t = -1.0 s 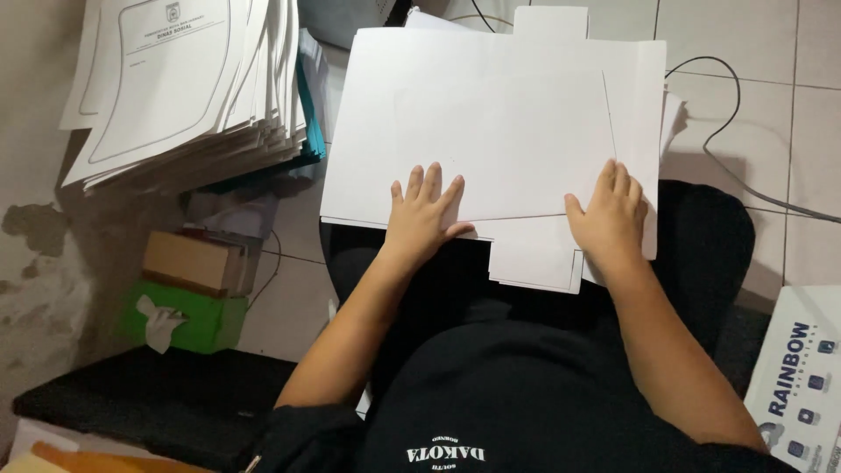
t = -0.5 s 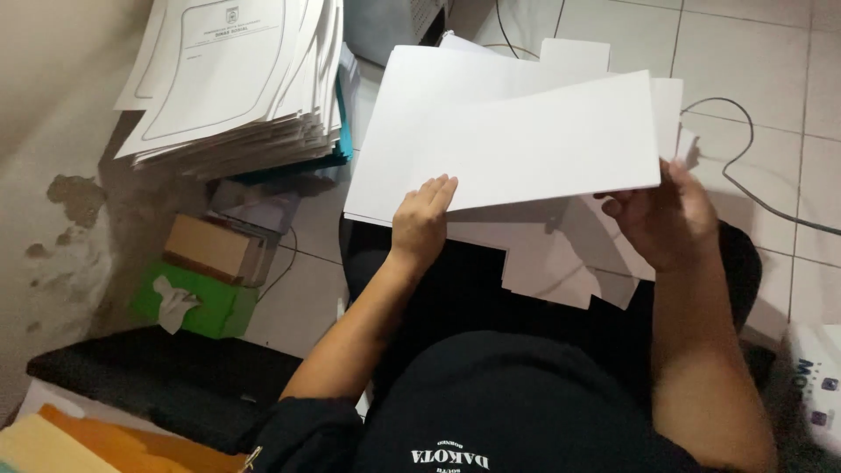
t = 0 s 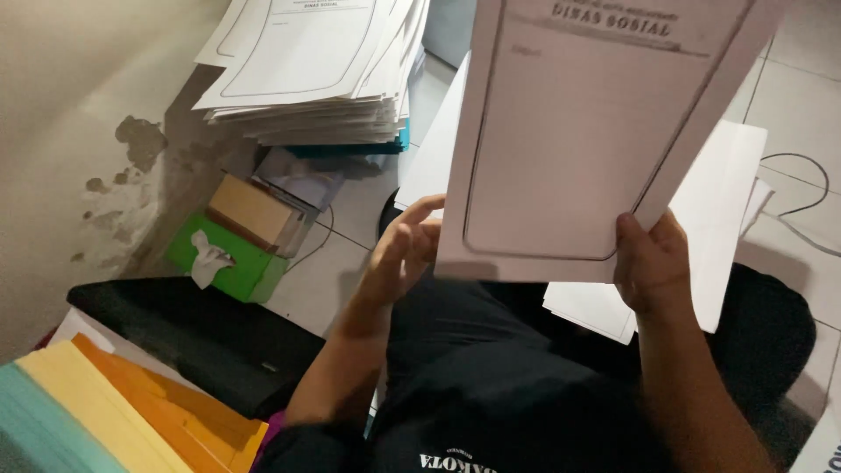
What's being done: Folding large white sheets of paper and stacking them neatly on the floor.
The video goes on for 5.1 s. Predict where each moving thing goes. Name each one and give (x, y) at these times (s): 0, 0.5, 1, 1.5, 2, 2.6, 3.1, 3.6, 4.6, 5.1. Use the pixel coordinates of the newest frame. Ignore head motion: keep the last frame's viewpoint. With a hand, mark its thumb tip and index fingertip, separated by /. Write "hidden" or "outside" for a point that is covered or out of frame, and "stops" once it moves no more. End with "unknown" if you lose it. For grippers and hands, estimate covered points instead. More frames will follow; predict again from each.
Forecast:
folded white folder printed DINAS SOSIAL: (585, 125) (384, 72) (321, 43) stops
large white die-cut folder sheet: (710, 210) (710, 210) (710, 210) (585, 170) (589, 183) (592, 179) (595, 168) (588, 167) (515, 139) (494, 140)
left hand: (395, 227)/(452, 202) (355, 137)/(348, 151) (412, 153)/(413, 179) (538, 281)/(561, 220) (535, 268)/(562, 221) (561, 246)/(573, 219) (564, 283)/(584, 242) (558, 259)/(575, 244) (550, 269)/(581, 250) (551, 273)/(598, 253)
right hand: (631, 222)/(630, 199) (574, 203)/(552, 180) (588, 294)/(599, 263) (578, 313)/(596, 260) (589, 312)/(606, 262) (627, 270)/(659, 239) (590, 268)/(630, 237) (591, 295)/(597, 241) (599, 272)/(609, 246) (610, 206)/(630, 177)

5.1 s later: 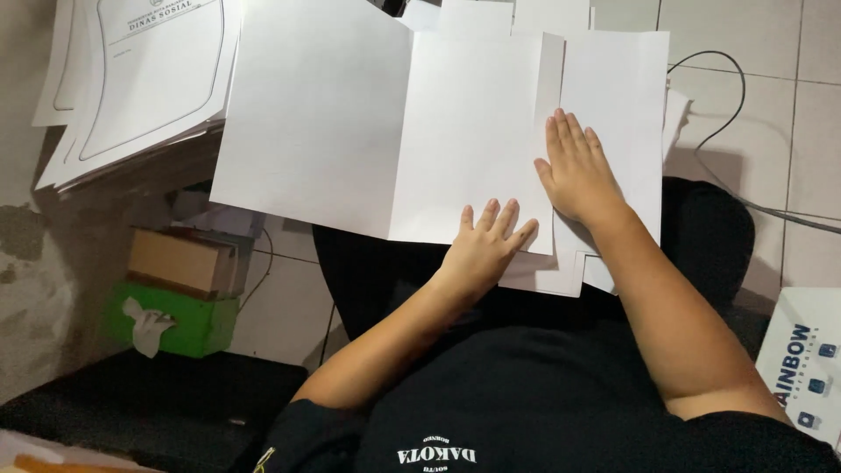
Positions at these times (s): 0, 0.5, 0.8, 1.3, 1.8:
right hand: (538, 161)/(551, 124) (542, 119)/(558, 81) (543, 114)/(558, 75) (542, 148)/(556, 106) (567, 90)/(573, 63)

